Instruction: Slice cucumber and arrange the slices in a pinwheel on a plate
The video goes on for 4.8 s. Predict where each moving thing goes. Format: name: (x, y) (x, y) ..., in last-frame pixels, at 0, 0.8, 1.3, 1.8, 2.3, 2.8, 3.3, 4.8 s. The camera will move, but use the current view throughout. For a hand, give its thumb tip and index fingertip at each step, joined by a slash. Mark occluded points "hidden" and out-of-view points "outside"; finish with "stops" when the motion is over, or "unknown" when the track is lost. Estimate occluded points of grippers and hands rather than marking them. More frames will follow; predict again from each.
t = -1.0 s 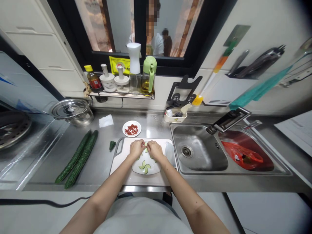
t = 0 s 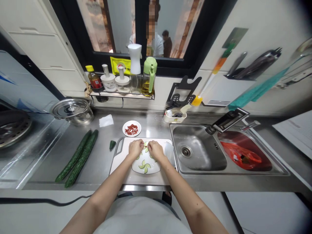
small red chili piece: hidden hidden hidden hidden hidden (141, 132) (142, 138) (147, 145)
left hand: (142, 145)/(143, 144) (126, 130)/(125, 130) (127, 129)/(126, 128) (128, 129)/(126, 130) (127, 126)/(127, 127) (142, 131)/(140, 131) (141, 141)/(142, 139) (144, 146)/(145, 145)
right hand: (149, 145)/(149, 146) (158, 152)/(157, 154) (158, 152)/(157, 154) (158, 153)/(156, 155) (156, 153)/(154, 156) (151, 141)/(149, 142) (152, 138)/(150, 138) (150, 145)/(149, 146)

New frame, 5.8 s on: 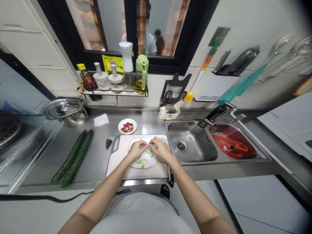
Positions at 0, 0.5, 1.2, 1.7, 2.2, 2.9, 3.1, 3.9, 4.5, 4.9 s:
left hand: (147, 146)/(147, 146) (147, 149)/(148, 149) (149, 148)/(149, 150) (149, 148)/(149, 150) (149, 149)/(149, 149) (149, 148)/(149, 149) (149, 147)/(150, 148) (124, 130)/(124, 129) (127, 130)/(126, 131) (127, 129)/(127, 130)
right hand: (151, 145)/(150, 145) (153, 148)/(153, 149) (153, 150)/(153, 151) (153, 150)/(154, 151) (154, 149)/(154, 150) (155, 149)/(154, 149) (155, 147)/(154, 147) (152, 148)/(150, 150) (151, 150)/(149, 153) (151, 151)/(149, 153)

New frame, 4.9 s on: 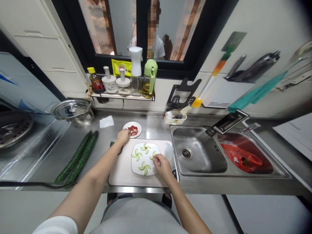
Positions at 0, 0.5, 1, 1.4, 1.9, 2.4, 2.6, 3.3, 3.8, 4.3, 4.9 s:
small red chili piece: hidden hidden (131, 131) (144, 149) (145, 156) (145, 157) (145, 162) (144, 167) stops
left hand: (131, 133)/(131, 134) (132, 134)/(132, 134) (134, 131)/(132, 130) (144, 149)/(142, 149) (146, 156)/(144, 155) (143, 158)/(141, 156) (141, 161)/(140, 159) (142, 167)/(143, 168) (141, 168)/(142, 169) stops
right hand: (155, 158)/(153, 160) (156, 158)/(154, 160) (152, 152)/(150, 152) (147, 151)/(146, 150) (147, 156)/(146, 157) (148, 157)/(147, 159) (148, 162)/(147, 163) (147, 165)/(147, 167) stops

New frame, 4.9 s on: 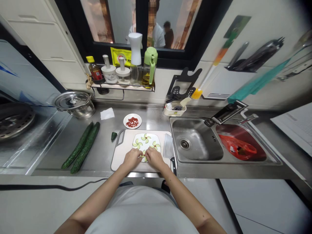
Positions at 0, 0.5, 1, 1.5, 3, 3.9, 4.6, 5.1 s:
left hand: (141, 157)/(143, 156) (142, 156)/(142, 159) (143, 156)/(143, 158) (143, 156)/(143, 159) (143, 156)/(144, 158) (125, 127)/(126, 126) (128, 121)/(128, 121) (130, 121)/(130, 123)
right hand: (147, 153)/(146, 155) (146, 154)/(147, 156) (146, 153)/(146, 155) (146, 153)/(146, 155) (146, 153)/(146, 155) (155, 145)/(154, 147) stops

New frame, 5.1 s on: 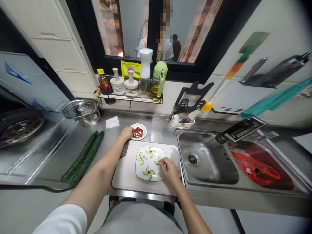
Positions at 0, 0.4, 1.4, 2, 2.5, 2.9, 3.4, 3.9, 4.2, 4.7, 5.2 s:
small red chili piece: hidden hidden (142, 139) (146, 147) (144, 154) (140, 157) stops
left hand: (134, 132)/(134, 133) (133, 131)/(132, 132) (143, 138)/(142, 135) (146, 148)/(144, 143) (136, 152)/(136, 150) (137, 156)/(138, 155) stops
right hand: (161, 162)/(160, 164) (161, 162)/(159, 165) (153, 148)/(150, 148) (147, 148)/(146, 149) (145, 154)/(145, 155) (143, 157)/(143, 158) stops

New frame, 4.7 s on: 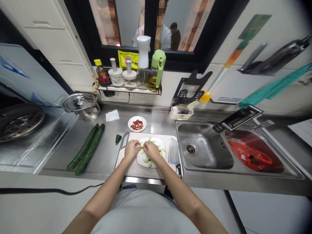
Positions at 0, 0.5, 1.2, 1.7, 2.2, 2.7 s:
left hand: (139, 146)/(140, 145) (140, 147)/(140, 145) (135, 146)/(134, 144) (137, 153)/(135, 151) (138, 157)/(138, 153) (140, 158)/(139, 154)
right hand: (144, 146)/(144, 148) (144, 146)/(144, 148) (156, 146)/(156, 148) (167, 155)/(166, 153) (165, 156)/(165, 156) (165, 156)/(165, 155)

